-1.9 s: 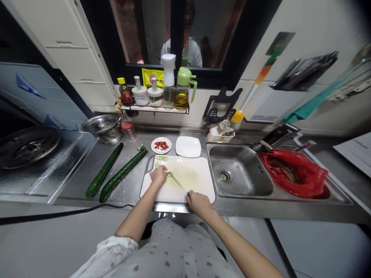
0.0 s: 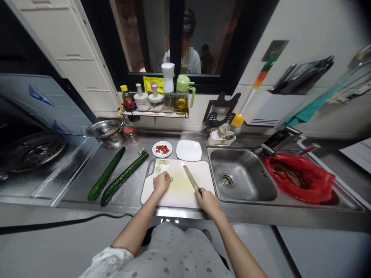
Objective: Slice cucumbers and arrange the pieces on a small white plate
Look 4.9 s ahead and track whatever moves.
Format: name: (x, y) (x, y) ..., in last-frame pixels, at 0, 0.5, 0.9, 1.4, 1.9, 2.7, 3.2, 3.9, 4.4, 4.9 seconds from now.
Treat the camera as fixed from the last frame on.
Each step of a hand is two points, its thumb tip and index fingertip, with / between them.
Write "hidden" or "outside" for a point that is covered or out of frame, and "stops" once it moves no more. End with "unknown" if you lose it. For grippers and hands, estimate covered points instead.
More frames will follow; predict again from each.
kitchen knife with black handle: (192, 181) (193, 181) (193, 181) (194, 181) (193, 181) (192, 181) (193, 181) (192, 181) (188, 192) (186, 193)
thin cucumber slice: (171, 178) (158, 173) stops
thin cucumber slice: (166, 163) (166, 163) (166, 163) (166, 163) (166, 162) (168, 164) (172, 179) stops
left hand: (170, 178)/(169, 178) (159, 173)/(157, 173) (155, 172)/(155, 172) (155, 172)/(156, 173) (164, 164)/(165, 161) (166, 163)/(167, 163) (171, 176)/(173, 178) (173, 183)/(173, 180) (172, 181)/(171, 178) (172, 181)/(171, 178)
right hand: (197, 191)/(200, 193) (197, 191)/(200, 194) (197, 190)/(200, 194) (198, 191)/(200, 194) (197, 191)/(200, 194) (197, 192)/(200, 194) (197, 191)/(199, 194) (197, 192)/(199, 194) (195, 202)/(199, 205) (194, 204)/(197, 206)

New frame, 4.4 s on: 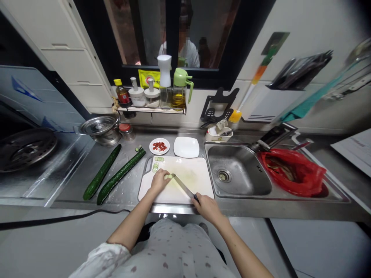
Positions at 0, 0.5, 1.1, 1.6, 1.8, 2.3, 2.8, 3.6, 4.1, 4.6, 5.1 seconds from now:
kitchen knife with black handle: (185, 188) (184, 190) (184, 190) (183, 189) (182, 189) (182, 189) (184, 190) (182, 188) (181, 187) (183, 184) (190, 181)
right hand: (193, 198)/(196, 201) (192, 200)/(195, 202) (193, 201)/(196, 203) (192, 200)/(194, 201) (191, 199)/(194, 199) (190, 198)/(192, 199) (192, 201)/(194, 201) (190, 199)/(192, 199) (190, 197)/(192, 197) (193, 192)/(195, 192) (198, 191)/(201, 191)

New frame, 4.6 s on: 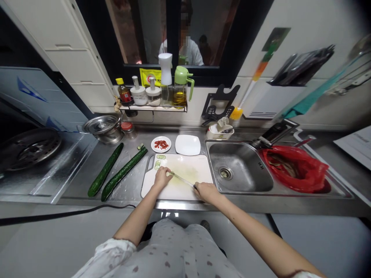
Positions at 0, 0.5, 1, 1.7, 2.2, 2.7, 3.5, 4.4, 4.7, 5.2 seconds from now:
thin cucumber slice: (172, 174) (172, 173) (172, 174) (157, 170) stops
thin cucumber slice: (163, 157) (163, 157) (163, 157) (163, 157) (163, 157) (163, 157) (162, 156) (174, 172) stops
left hand: (171, 175)/(170, 172) (172, 175)/(170, 171) (170, 174)/(171, 171) (159, 171)/(157, 171) (155, 170)/(154, 167) (157, 167)/(157, 165) (162, 156)/(164, 156) (170, 173)/(171, 170) stops
right hand: (195, 189)/(197, 188) (200, 187)/(203, 188) (198, 187)/(201, 189) (197, 187)/(200, 190) (197, 188)/(200, 190) (197, 188)/(200, 191) (198, 188)/(200, 191) (197, 188)/(200, 191) (197, 190)/(201, 192) (196, 195)/(200, 198)

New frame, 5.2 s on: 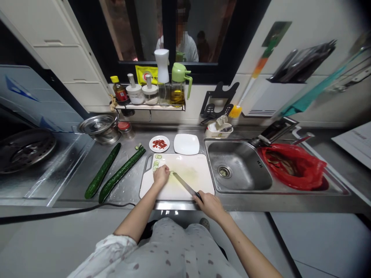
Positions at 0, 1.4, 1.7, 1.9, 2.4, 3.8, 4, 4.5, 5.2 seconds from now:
kitchen knife with black handle: (187, 187) (184, 185) (185, 186) (186, 187) (184, 185) (190, 175) stops
thin cucumber slice: (171, 173) (172, 173) (172, 173) (172, 173) (172, 173) (172, 173) (172, 173) (169, 175) (154, 172)
left hand: (168, 172)/(168, 171) (169, 172)/(168, 170) (169, 172)/(168, 170) (169, 172)/(168, 170) (169, 172)/(168, 170) (171, 173)/(170, 171) (171, 173)/(171, 172) (170, 174)/(167, 176) (152, 172)/(152, 172)
right hand: (195, 196)/(199, 198) (192, 194)/(194, 195) (192, 195)/(195, 197) (194, 198)/(198, 199) (192, 194)/(195, 195) (194, 187)/(197, 190) stops

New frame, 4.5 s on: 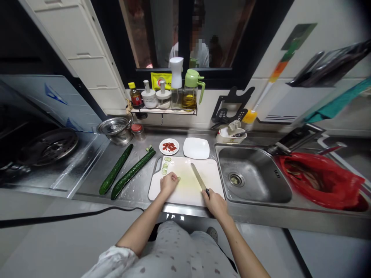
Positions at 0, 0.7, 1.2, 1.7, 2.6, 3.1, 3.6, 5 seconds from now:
kitchen knife with black handle: (200, 179) (200, 180) (200, 180) (200, 179) (199, 179) (199, 180) (199, 181) (195, 192)
thin cucumber slice: (178, 178) (163, 175) (163, 173) hidden hidden (163, 176) stops
thin cucumber slice: (169, 159) (169, 159) (169, 159) (169, 159) (177, 170) (182, 177) stops
left hand: (178, 178)/(176, 179) (161, 174)/(161, 174) (164, 170)/(163, 169) (169, 160)/(168, 158) unknown
right hand: (204, 190)/(207, 195) (204, 191)/(207, 195) (204, 191)/(207, 195) (204, 191)/(207, 195) (204, 191)/(207, 195) (204, 191)/(207, 195) (204, 193)/(208, 196) (203, 204)/(208, 207)

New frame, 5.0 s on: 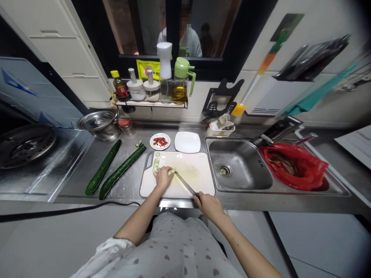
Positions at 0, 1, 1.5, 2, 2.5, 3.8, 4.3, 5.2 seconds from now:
kitchen knife with black handle: (187, 185) (185, 184) (185, 183) (185, 183) (185, 180) (197, 172) stops
thin cucumber slice: (173, 171) (173, 171) (173, 170) (173, 171) (172, 171) (174, 174) (156, 171) (155, 172)
left hand: (172, 173)/(172, 170) (173, 172)/(172, 170) (173, 172)/(172, 170) (173, 172)/(172, 170) (173, 172)/(172, 170) (174, 173)/(172, 175) (155, 171)/(154, 172) (158, 154)/(158, 152)
right hand: (195, 196)/(200, 198) (192, 195)/(195, 196) (191, 194)/(195, 195) (192, 193)/(195, 195) (194, 190)/(197, 190) (200, 181)/(204, 185) stops

